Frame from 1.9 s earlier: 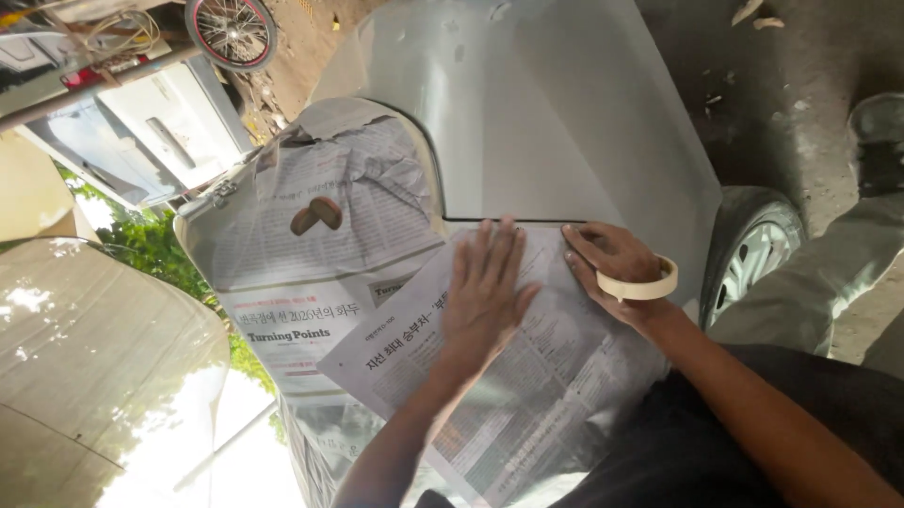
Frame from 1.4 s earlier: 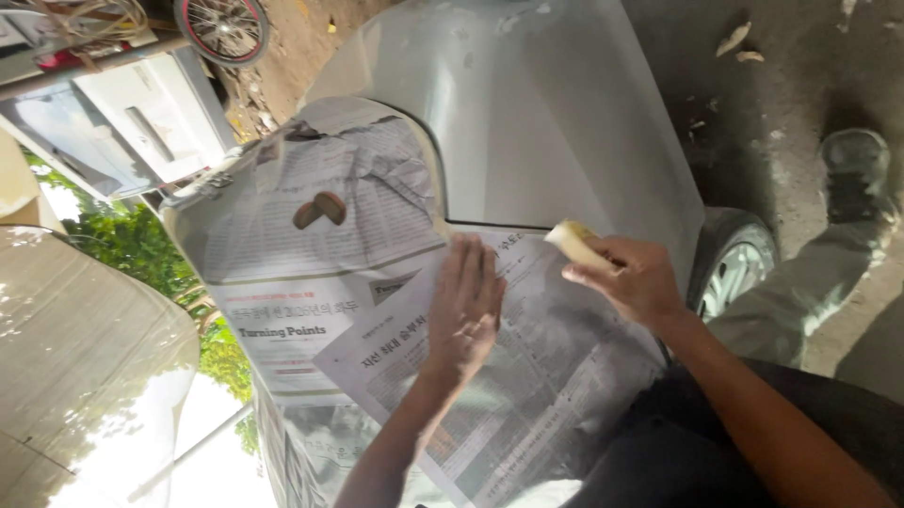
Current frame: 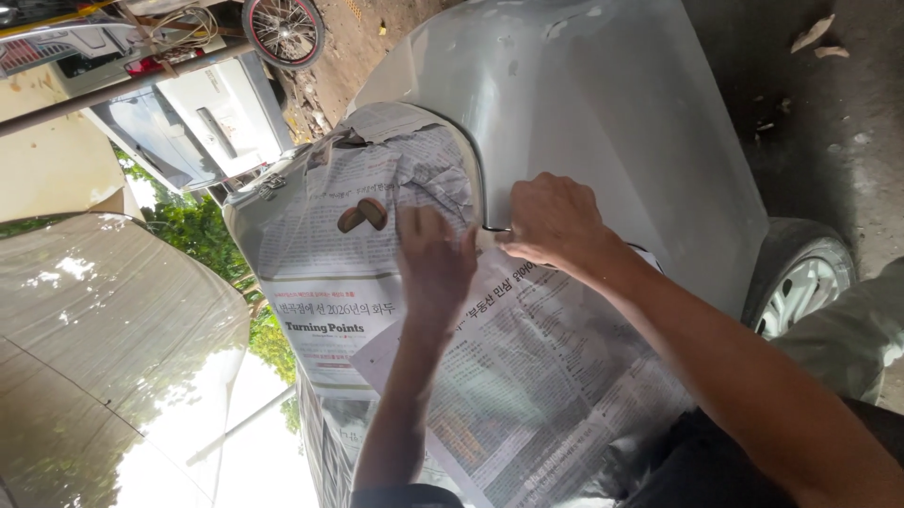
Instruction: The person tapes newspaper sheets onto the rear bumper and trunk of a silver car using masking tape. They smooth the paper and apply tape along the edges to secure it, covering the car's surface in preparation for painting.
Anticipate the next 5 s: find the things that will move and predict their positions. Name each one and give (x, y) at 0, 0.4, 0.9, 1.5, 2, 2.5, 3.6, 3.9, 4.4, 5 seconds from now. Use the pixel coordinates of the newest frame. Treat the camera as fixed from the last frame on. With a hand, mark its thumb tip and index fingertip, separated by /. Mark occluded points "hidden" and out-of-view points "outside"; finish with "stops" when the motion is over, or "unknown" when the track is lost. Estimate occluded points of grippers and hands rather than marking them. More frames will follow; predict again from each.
roll of beige masking tape: (520, 237) (555, 238) (633, 254) (628, 244) (680, 256) (662, 253) (678, 284) (704, 301) (696, 317) (714, 331)
left hand: (463, 234)/(448, 228) (528, 282)/(502, 242) (533, 283)/(517, 246) (581, 294)/(576, 258) (577, 290)/(573, 263) (616, 293)/(608, 264) (639, 301)/(636, 269) (641, 303)/(640, 272) (645, 305)/(656, 267) (661, 313)/(660, 265)
right hand: (513, 240)/(534, 233) (559, 270)/(541, 218) (608, 266)/(579, 248) (633, 256)/(609, 220) (650, 260)/(630, 253) (639, 255)/(624, 252) (661, 265)/(642, 258) (688, 279)/(667, 267) (672, 292)/(654, 280) (713, 305)/(694, 288)

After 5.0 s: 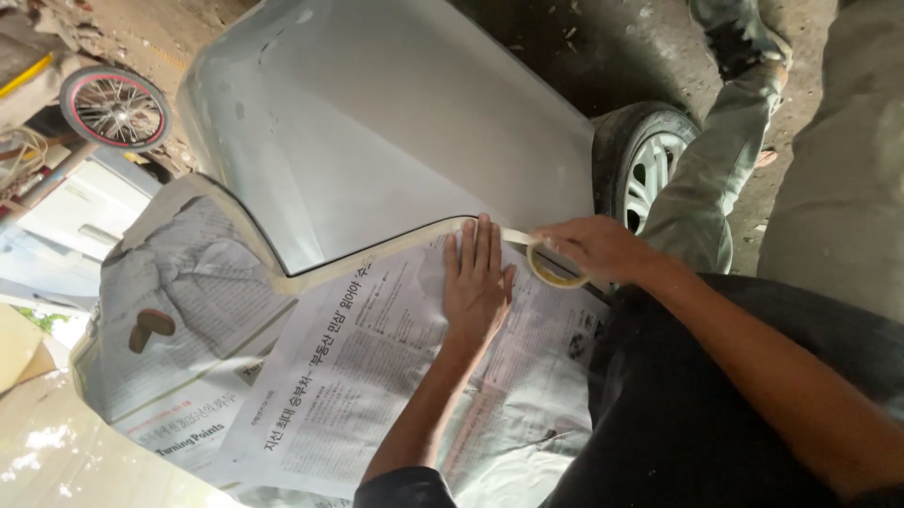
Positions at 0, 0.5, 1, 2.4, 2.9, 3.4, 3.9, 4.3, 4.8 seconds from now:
roll of beige masking tape: (559, 261) (563, 272) (561, 275) (604, 292) (616, 298) (644, 297) (616, 294) (617, 293) (654, 314)
left hand: (514, 262)/(492, 220) (513, 263)/(495, 222) (546, 292)/(517, 245) (573, 297)/(546, 251) (567, 283)/(520, 236) (574, 283)/(521, 237) (575, 281)/(521, 238) (584, 286)/(538, 243) (610, 309)/(577, 267)
right hand: (547, 239)/(531, 228) (537, 259)/(522, 251) (540, 265)/(524, 249) (575, 280)/(559, 269) (596, 281)/(577, 271) (618, 279)/(595, 264) (589, 284)/(570, 272) (586, 286)/(570, 274) (645, 302)/(627, 289)

